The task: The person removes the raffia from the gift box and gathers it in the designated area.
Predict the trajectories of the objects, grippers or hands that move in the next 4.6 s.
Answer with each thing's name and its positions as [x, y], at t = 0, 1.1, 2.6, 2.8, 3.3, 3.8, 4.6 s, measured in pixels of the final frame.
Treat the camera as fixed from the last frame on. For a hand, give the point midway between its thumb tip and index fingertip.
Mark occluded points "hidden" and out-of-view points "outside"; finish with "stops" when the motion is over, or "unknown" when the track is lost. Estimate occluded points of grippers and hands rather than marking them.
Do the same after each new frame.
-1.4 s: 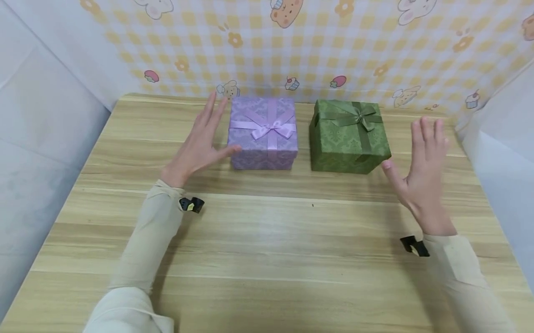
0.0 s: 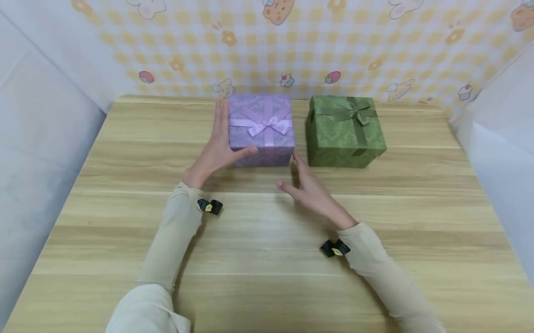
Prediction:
right hand: [284, 165] [273, 144] [273, 143] [277, 138] [280, 136] [282, 135] [278, 140]

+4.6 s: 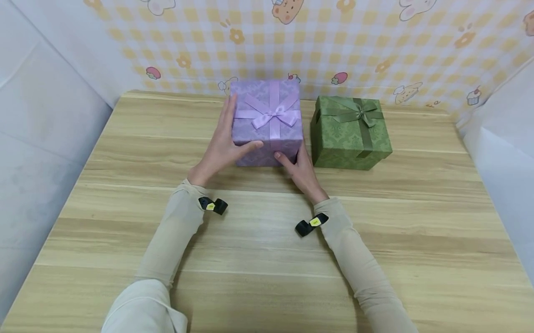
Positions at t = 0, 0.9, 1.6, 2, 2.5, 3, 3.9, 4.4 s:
purple gift box lid with bow: [266, 114] [234, 93] [221, 94] [215, 93] [212, 89] [205, 99] [204, 120] [217, 93]
left hand: [245, 118] [211, 101] [198, 100] [192, 98] [184, 92] [170, 98] [166, 97] [160, 79]

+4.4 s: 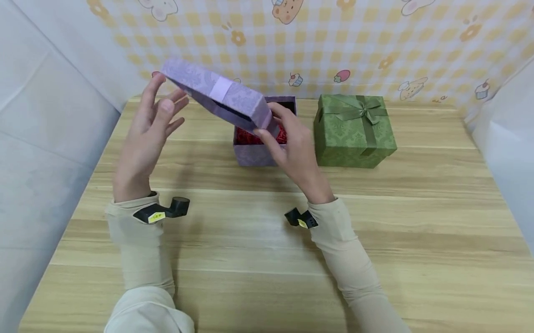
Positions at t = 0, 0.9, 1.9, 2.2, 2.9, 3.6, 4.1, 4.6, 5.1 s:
purple gift box lid with bow: [217, 94] [247, 103] [247, 114] [242, 113] [229, 113] [171, 108] [169, 116] [171, 127] [183, 137]
left hand: [161, 82] [209, 120] [214, 124] [209, 122] [199, 123] [144, 118] [152, 122] [155, 133] [161, 139]
right hand: [257, 117] [286, 105] [288, 106] [284, 107] [275, 107] [270, 118] [275, 125] [278, 128] [278, 128]

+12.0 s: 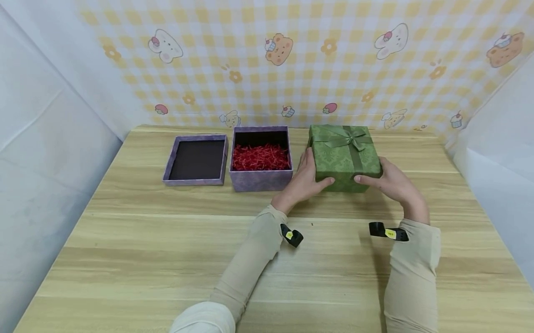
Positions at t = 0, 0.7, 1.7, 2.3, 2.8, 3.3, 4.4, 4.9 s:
green gift box lid with bow: [345, 152] [346, 151] [348, 149] [349, 145] [350, 142] [352, 137] [364, 127] [361, 126]
right hand: [360, 167] [362, 167] [365, 164] [367, 161] [367, 157] [383, 147] [392, 143] [395, 142]

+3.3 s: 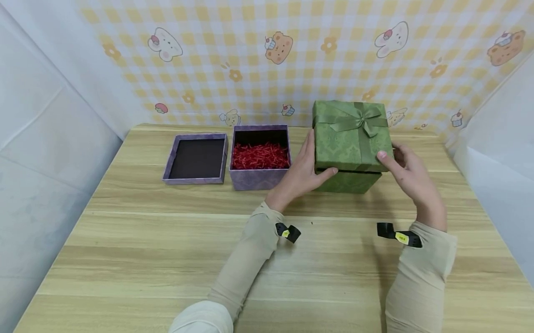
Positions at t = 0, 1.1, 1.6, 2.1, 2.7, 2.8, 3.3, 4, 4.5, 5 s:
green gift box lid with bow: [352, 136] [363, 125] [361, 124] [355, 137] [360, 148] [360, 148] [359, 150] [350, 138] [344, 130] [343, 128]
left hand: [323, 146] [328, 146] [311, 132] [305, 125] [314, 130] [315, 131] [318, 134] [315, 135] [315, 136] [321, 139]
right hand: [384, 145] [392, 141] [395, 141] [393, 150] [400, 153] [399, 153] [398, 153] [402, 135] [397, 133] [378, 138]

